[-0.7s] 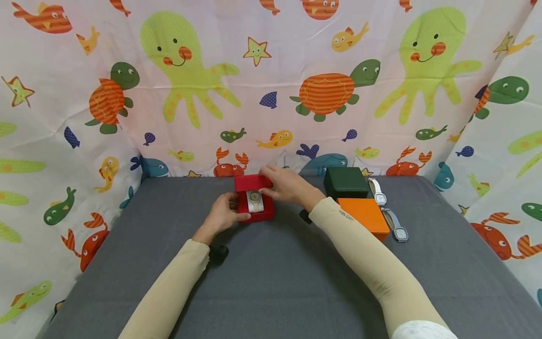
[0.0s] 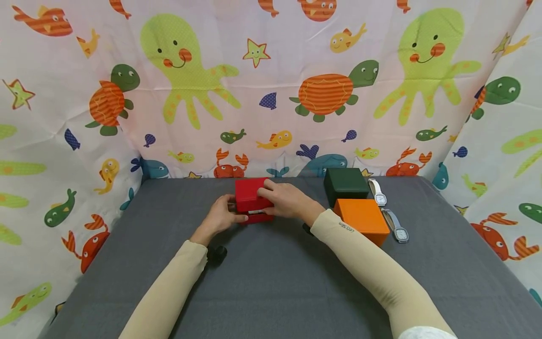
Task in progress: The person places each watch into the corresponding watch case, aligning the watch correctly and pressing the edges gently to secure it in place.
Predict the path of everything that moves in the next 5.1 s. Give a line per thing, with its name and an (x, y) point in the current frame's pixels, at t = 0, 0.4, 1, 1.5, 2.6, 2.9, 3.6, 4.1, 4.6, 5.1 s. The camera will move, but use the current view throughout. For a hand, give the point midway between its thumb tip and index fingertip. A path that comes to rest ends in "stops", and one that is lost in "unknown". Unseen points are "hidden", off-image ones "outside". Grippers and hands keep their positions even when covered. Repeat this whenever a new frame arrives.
red watch box: (254, 201) (254, 201) (253, 200) (254, 200) (226, 197) (215, 196) (204, 194) (196, 191) (190, 187) (189, 184)
left hand: (245, 206) (245, 207) (244, 204) (243, 204) (216, 197) (206, 196) (196, 193) (186, 189) (180, 185) (179, 184)
right hand: (264, 204) (264, 208) (265, 202) (267, 199) (243, 198) (234, 197) (223, 193) (214, 190) (207, 188) (206, 189)

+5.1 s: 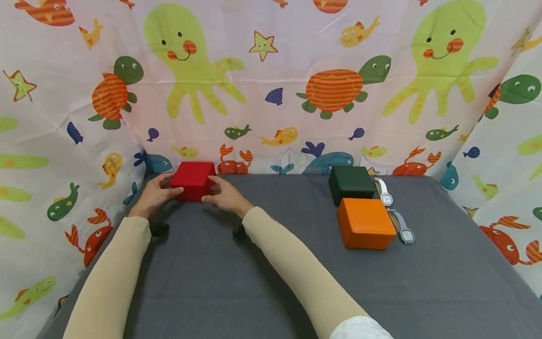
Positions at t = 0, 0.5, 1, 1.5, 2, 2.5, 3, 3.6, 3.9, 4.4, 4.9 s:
orange watch box: (367, 223) (367, 223) (367, 223) (367, 223) (367, 223) (367, 223) (369, 224) (370, 223) (369, 221) (365, 223) (353, 224)
left hand: (182, 180) (176, 181) (218, 192) (272, 205) (312, 215) (335, 221) (351, 221) (357, 221) (356, 220) (352, 221) (340, 223)
right hand: (209, 186) (235, 190) (263, 199) (300, 208) (332, 215) (361, 215) (376, 217) (381, 220) (380, 221) (375, 222) (361, 226)

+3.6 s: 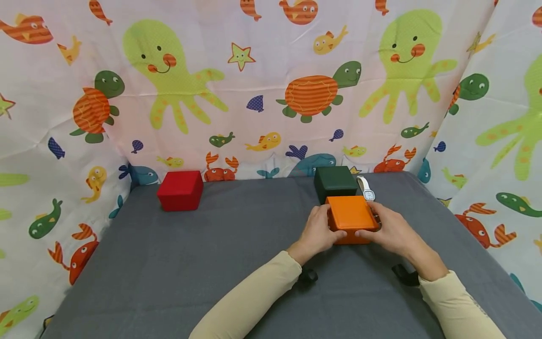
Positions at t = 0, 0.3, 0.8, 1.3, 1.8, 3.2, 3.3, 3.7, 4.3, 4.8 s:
orange watch box: (351, 219) (350, 218) (347, 220) (335, 222) (318, 222) (282, 212) stops
left hand: (340, 219) (339, 218) (336, 219) (324, 221) (307, 221) (272, 213) (271, 213) (271, 219) stops
right hand: (362, 216) (361, 218) (357, 219) (344, 223) (327, 224) (290, 213) (289, 213) (293, 215) stops

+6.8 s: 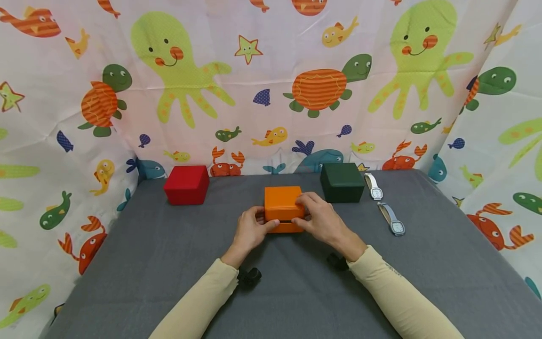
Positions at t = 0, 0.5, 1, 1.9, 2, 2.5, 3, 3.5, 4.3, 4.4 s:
left hand: (275, 213) (274, 216) (274, 215) (274, 218) (275, 217) (274, 217) (275, 218) (276, 217) (289, 213) (289, 213)
right hand: (295, 212) (293, 220) (294, 217) (293, 191) (294, 188) (293, 174) (292, 171) (303, 176) (352, 201) (357, 199)

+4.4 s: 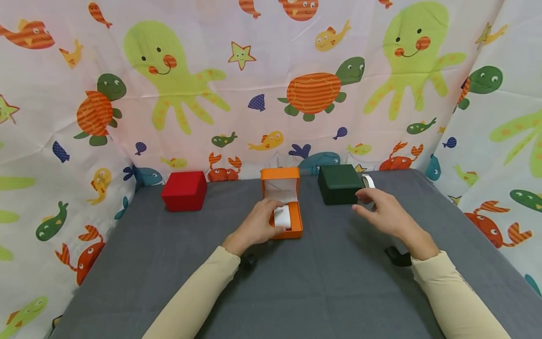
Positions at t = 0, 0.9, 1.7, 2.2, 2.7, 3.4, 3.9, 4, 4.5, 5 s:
blue-gray watch: (392, 223) (392, 223) (391, 227) (387, 226) (364, 225) (315, 222) (296, 217) (295, 217) (290, 222) (283, 207)
left hand: (287, 216) (287, 215) (286, 217) (286, 216) (285, 214) (288, 218) (286, 218) (286, 218) (285, 218) (278, 208)
right hand: (354, 201) (377, 205) (387, 217) (381, 217) (360, 219) (313, 214) (296, 205) (294, 206) (291, 211) (287, 209)

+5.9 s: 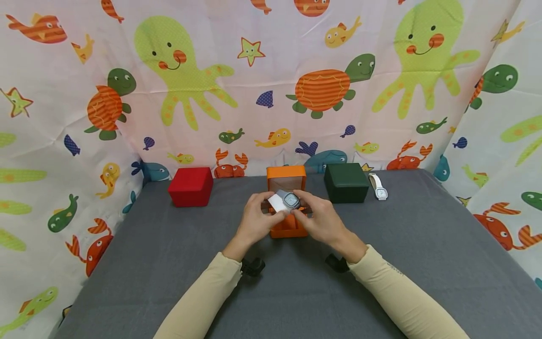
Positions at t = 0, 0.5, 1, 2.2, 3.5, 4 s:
white watch cushion: (280, 203) (279, 202) (284, 207) (292, 207) (292, 209) (294, 212)
blue-gray watch: (290, 200) (289, 200) (292, 208) (294, 212) (294, 209) (295, 207)
left hand: (283, 202) (281, 202) (285, 206) (292, 206) (294, 209) (296, 211)

